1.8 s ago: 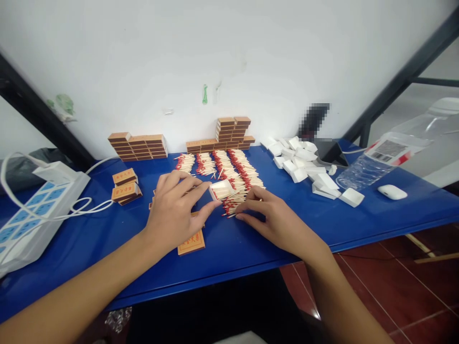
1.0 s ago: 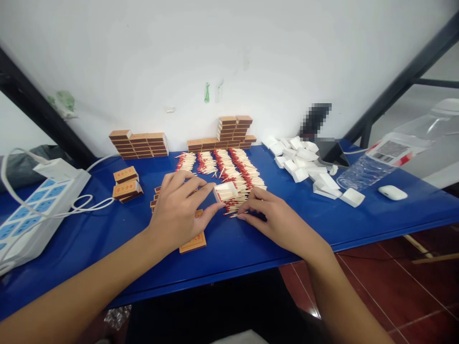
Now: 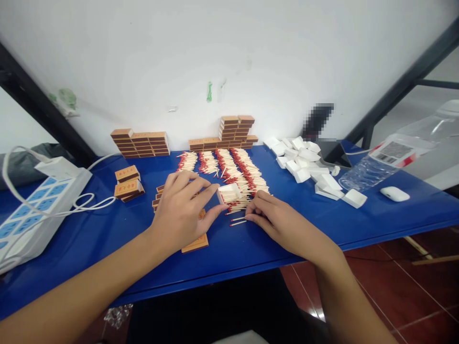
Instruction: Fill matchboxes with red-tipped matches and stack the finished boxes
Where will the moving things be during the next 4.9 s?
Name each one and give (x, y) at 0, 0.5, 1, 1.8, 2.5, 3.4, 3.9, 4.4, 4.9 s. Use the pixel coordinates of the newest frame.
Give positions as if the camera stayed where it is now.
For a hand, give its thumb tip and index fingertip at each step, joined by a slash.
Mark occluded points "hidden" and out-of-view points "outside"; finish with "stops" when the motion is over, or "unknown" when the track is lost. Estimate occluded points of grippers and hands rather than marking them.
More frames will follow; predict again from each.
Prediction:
small bunch of red-tipped matches: (238, 221) (238, 221) (237, 222) (249, 204) (238, 198) hidden hidden hidden hidden
right hand: (250, 213)/(250, 221) (245, 211)/(233, 212) (243, 219)/(242, 222) (257, 204)/(256, 206) (251, 201)/(244, 201) (243, 210)/(238, 211) (242, 211)/(238, 214) (242, 213)/(242, 216) (246, 212)/(246, 217)

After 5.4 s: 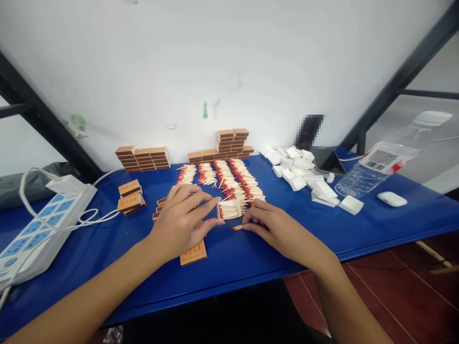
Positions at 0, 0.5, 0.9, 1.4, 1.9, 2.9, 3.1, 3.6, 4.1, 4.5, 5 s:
small bunch of red-tipped matches: (239, 227) (241, 227) (246, 224) (248, 224) (249, 222) (253, 215) stops
right hand: (246, 223)/(245, 229) (247, 222)/(248, 229) (253, 220)/(254, 227) (256, 218)/(256, 226) (258, 215)/(258, 224) (263, 211)/(261, 216) stops

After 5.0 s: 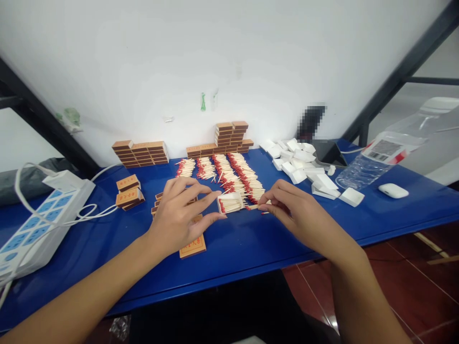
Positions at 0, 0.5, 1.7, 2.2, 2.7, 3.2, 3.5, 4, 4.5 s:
white matchbox tray: (230, 203) (233, 205) (222, 193) (223, 193) (223, 194) (226, 199) (233, 208) (227, 200) (223, 194)
small bunch of red-tipped matches: (253, 207) (240, 201) hidden hidden hidden hidden hidden hidden hidden
small bunch of red-tipped matches: hidden hidden (230, 211) (232, 215) (232, 216) (239, 206) (234, 202) (233, 201) hidden
left hand: (224, 214)/(221, 196) (227, 218)/(224, 201) (220, 204)/(212, 192) (220, 205)/(214, 192) (220, 206)/(213, 192) (220, 209)/(216, 196) (228, 218)/(225, 203) (223, 210)/(217, 196) (220, 205)/(212, 193)
right hand: (264, 203)/(262, 208) (252, 200)/(248, 202) (239, 213)/(232, 213) (238, 213)/(235, 216) (237, 215)/(236, 218) (249, 205)/(247, 208) (244, 204)/(239, 206) (247, 202)/(241, 202) (239, 214)/(240, 217)

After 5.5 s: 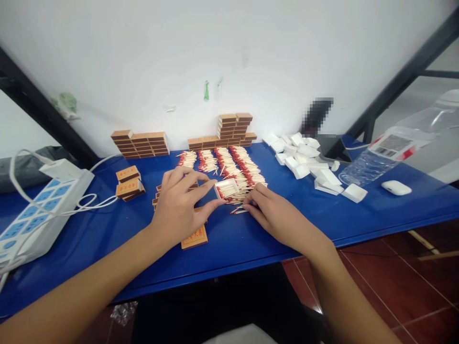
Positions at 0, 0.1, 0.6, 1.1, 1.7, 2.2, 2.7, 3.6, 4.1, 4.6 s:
white matchbox tray: (227, 189) (227, 189) (227, 189) (228, 191) (231, 195) (237, 204) (225, 187) (227, 190) (228, 192) (232, 196)
small bunch of red-tipped matches: (239, 211) (239, 211) (240, 212) (240, 215) (244, 206) (235, 199) hidden hidden hidden hidden
small bunch of red-tipped matches: hidden hidden hidden hidden hidden hidden (236, 208) (235, 210) (234, 213) (237, 199)
left hand: (223, 198)/(217, 187) (222, 198)/(217, 186) (222, 199)/(218, 187) (224, 201)/(219, 188) (225, 204)/(221, 191) (232, 214)/(229, 199) (222, 197)/(215, 186) (224, 200)/(218, 188) (223, 201)/(218, 188) (225, 205)/(222, 193)
right hand: (247, 204)/(248, 210) (247, 204)/(248, 209) (246, 207)/(247, 213) (248, 208)/(248, 217) (251, 203)/(252, 209) (243, 201)/(241, 204) (244, 206)/(239, 205) (242, 209)/(233, 207) (239, 210)/(239, 213) (248, 199)/(245, 201)

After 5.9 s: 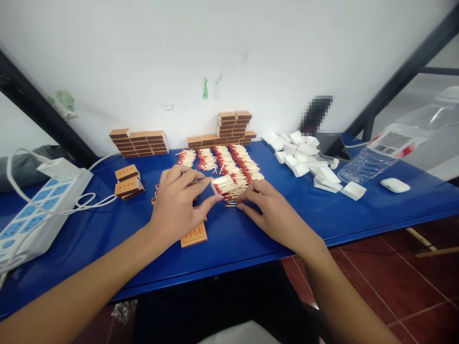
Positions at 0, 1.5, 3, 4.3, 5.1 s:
white matchbox tray: (223, 185) (224, 187) (222, 183) (225, 188) (235, 200)
left hand: (220, 195)/(212, 183) (221, 196)/(215, 185) (220, 192)/(212, 184) (222, 196)/(213, 186) (230, 209)/(224, 198)
right hand: (241, 204)/(238, 207) (239, 204)/(237, 207) (246, 196)/(237, 195) (241, 204)/(243, 209) (243, 194)/(241, 199)

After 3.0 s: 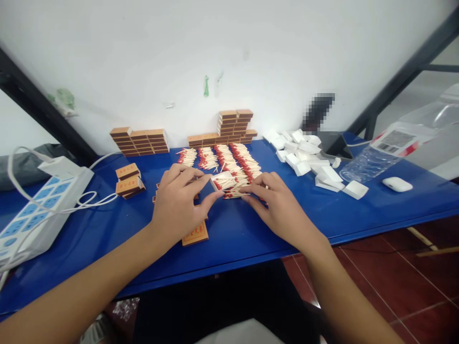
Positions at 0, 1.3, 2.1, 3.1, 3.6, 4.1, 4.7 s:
white matchbox tray: (223, 182) (226, 186) (236, 199) (240, 202) (238, 212) stops
small bunch of red-tipped matches: (235, 195) (238, 206) (235, 195) (241, 196) hidden hidden hidden
left hand: (221, 190)/(213, 183) (223, 195)/(215, 185) (231, 207)/(226, 196) (236, 212)/(232, 199) (236, 223)/(231, 208) stops
right hand: (247, 194)/(239, 194) (242, 203)/(245, 208) (244, 192)/(242, 198) (251, 195)/(250, 195) (248, 202)/(250, 208) (246, 205)/(249, 210) (245, 204)/(249, 210)

